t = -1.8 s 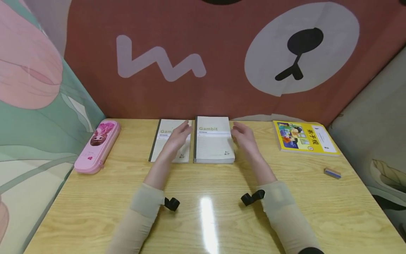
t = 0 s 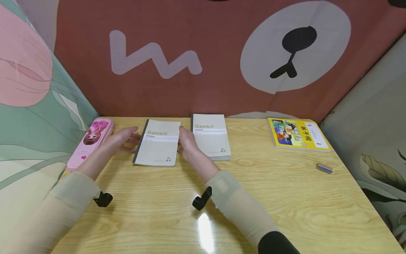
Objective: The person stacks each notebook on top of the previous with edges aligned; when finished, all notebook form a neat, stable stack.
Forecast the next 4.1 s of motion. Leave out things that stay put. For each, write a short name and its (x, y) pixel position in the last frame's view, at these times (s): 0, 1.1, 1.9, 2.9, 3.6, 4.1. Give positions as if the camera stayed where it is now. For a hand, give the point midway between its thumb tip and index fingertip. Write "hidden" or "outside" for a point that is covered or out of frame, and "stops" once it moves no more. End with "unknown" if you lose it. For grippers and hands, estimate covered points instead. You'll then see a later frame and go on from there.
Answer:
white Gambit notebook: (158, 143) (168, 130) (209, 130) (210, 133) stops
left hand: (140, 131) (150, 119) (191, 122) (192, 124) stops
right hand: (180, 129) (191, 128) (228, 125) (230, 127) stops

